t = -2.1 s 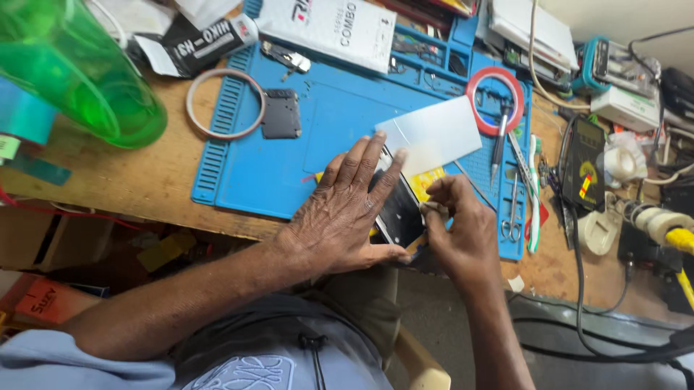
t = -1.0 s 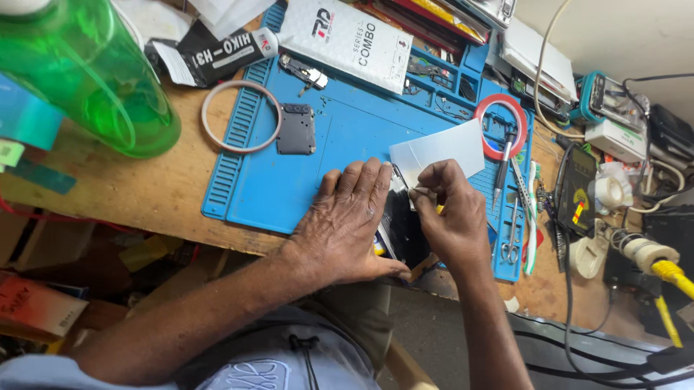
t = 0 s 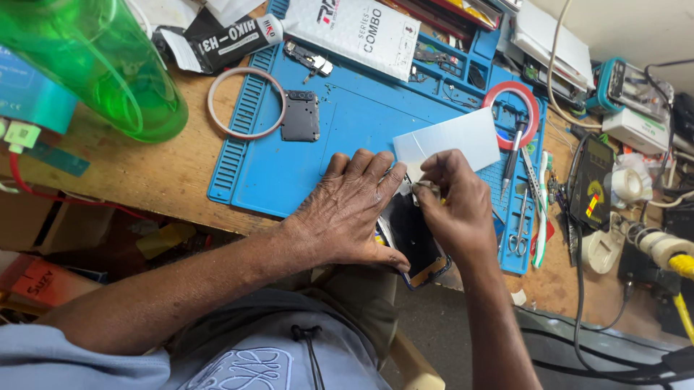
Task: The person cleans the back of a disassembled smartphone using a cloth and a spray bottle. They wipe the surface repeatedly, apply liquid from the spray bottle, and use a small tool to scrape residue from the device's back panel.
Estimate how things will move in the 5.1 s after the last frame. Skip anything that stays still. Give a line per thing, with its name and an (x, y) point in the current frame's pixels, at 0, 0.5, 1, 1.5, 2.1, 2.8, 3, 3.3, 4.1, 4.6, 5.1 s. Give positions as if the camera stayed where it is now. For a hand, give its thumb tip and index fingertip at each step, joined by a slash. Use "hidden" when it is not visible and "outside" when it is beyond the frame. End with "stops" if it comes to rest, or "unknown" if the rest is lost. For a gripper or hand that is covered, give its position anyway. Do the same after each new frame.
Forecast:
disassembled smartphone: (411, 235) (411, 237) (410, 239) (409, 238) (411, 233) (417, 236) (414, 239) (418, 232) (423, 233) (426, 238) (365, 228)
stained white cloth: (424, 187) (420, 187) (416, 187) (410, 182) (441, 208) (480, 240) (429, 200) (476, 256) (526, 204) stops
left hand: (402, 269)/(393, 164) (404, 270)/(393, 163) (403, 273)/(393, 164) (401, 273)/(396, 170) (399, 272)/(395, 166) (403, 275)/(398, 164) (401, 273)/(399, 167) (402, 272)/(399, 164) (402, 272)/(403, 162) (393, 272)/(403, 164) (337, 216)/(365, 145)
right hand: (417, 179)/(426, 164) (417, 179)/(427, 164) (417, 180)/(426, 165) (420, 188)/(430, 176) (427, 200)/(434, 184) (457, 222)/(472, 211) (420, 191)/(428, 175) (459, 244)/(464, 222) (471, 233)/(469, 217) (498, 213)/(497, 202) (459, 195)/(463, 188)

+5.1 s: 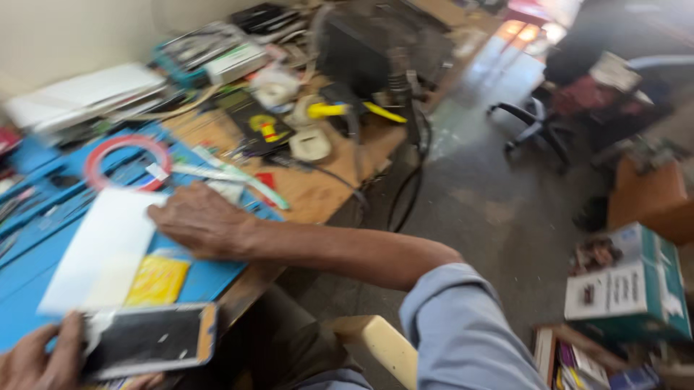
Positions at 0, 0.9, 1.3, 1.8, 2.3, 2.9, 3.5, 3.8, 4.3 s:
disassembled smartphone: (146, 340) (104, 351) (108, 342) (74, 359) (74, 359) (101, 340) (105, 325) (108, 321) (114, 323)
translucent plastic sheet: (104, 250) (61, 213) (71, 253) (91, 234) outside hidden hidden hidden hidden
thin metal scraping tool: (145, 219) (104, 226) (57, 300) hidden hidden hidden hidden hidden (92, 272)
left hand: (134, 351)/(59, 291) (57, 305)/(50, 301) (62, 299)/(59, 298) (39, 320)/(22, 297) (61, 369)/(9, 335) (86, 381)/(30, 296) (111, 381)/(29, 318) (107, 351)/(53, 285) (109, 362)/(64, 293)
right hand: (176, 224)/(173, 215) (133, 208)/(136, 209) (112, 287)/(110, 279) (146, 241)/(108, 239) outside (193, 261)/(173, 241) (174, 338)/(150, 265) (178, 306)/(172, 256) (136, 260)/(124, 256)

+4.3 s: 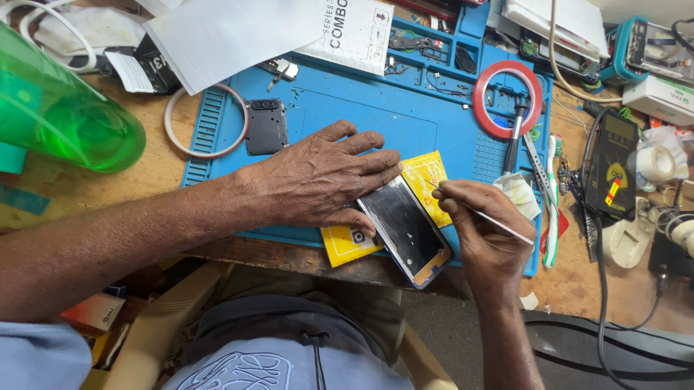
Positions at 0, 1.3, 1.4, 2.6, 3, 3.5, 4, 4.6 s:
thin metal scraping tool: (481, 214) (458, 224) (457, 223) (441, 219) (450, 221) (450, 219) stops
left hand: (367, 240)/(392, 169) (370, 237)/(382, 172) (371, 238)/(379, 174) (370, 236)/(374, 178) stops
right hand: (451, 203)/(448, 191) (423, 204)/(425, 196) stops

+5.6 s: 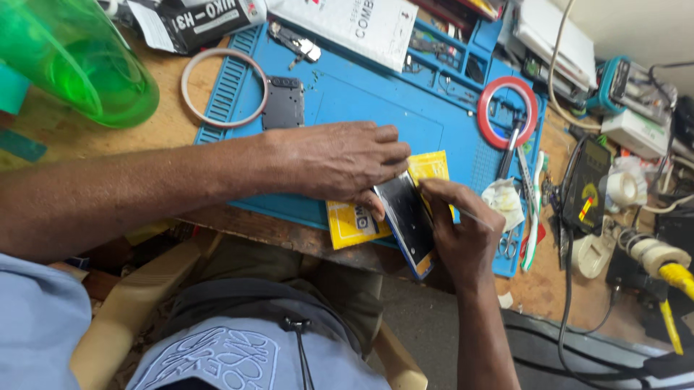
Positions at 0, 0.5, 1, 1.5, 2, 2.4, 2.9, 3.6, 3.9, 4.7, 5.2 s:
thin metal scraping tool: (455, 208) (451, 210) (449, 206) (449, 207) (465, 215) (455, 226) (451, 223) (467, 222) (463, 226) (464, 230) (460, 232)
left hand: (376, 224)/(389, 172) (365, 222)/(391, 165) (366, 224)/(393, 169) (367, 219)/(405, 161) (360, 225)/(399, 158) (372, 228)/(404, 171) (376, 227)/(404, 174) (383, 224)/(399, 172) (384, 225)/(391, 174) stops
right hand: (428, 196)/(427, 189) (425, 192)/(426, 184) (425, 191)/(424, 183) (425, 194)/(426, 187) (436, 198)/(438, 190) (427, 205)/(431, 196) (425, 202)/(428, 193) (433, 205)/(435, 198) (431, 206)/(434, 199) (433, 213)/(435, 207) (430, 211)/(433, 205)

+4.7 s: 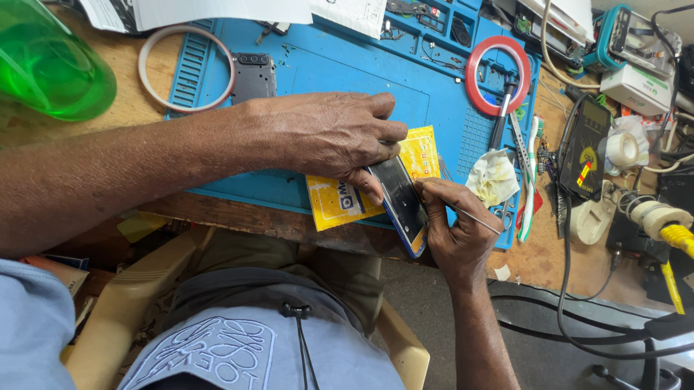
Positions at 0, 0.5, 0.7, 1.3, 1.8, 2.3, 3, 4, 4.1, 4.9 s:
thin metal scraping tool: (458, 209) (453, 212) (450, 207) (459, 214) (457, 215) (450, 228) (454, 225) (448, 221) stops
left hand: (372, 209)/(381, 153) (372, 208)/(381, 153) (371, 211)/(381, 154) (366, 208)/(384, 157) (376, 208)/(379, 162) (374, 208)/(377, 164) stops

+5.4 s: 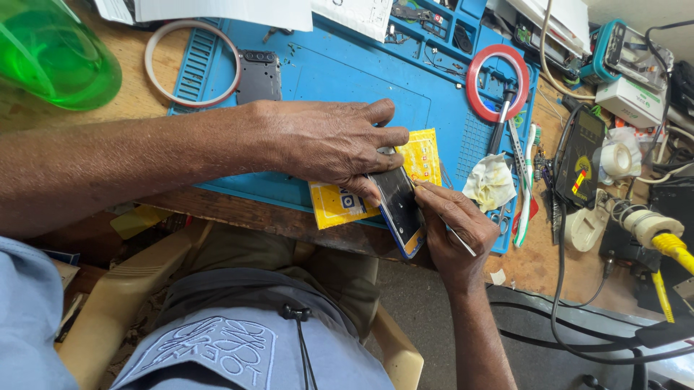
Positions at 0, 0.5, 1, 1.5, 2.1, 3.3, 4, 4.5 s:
thin metal scraping tool: (445, 222) (445, 219) (439, 211) (438, 213) (438, 212) (444, 210) (439, 208) (462, 166)
right hand: (422, 199)/(420, 189) (423, 196)/(421, 185) (420, 191)/(417, 180) (418, 192)/(417, 179) (418, 188)/(416, 176) (417, 185)/(418, 176) (417, 185)/(414, 173) (424, 161)/(426, 154)

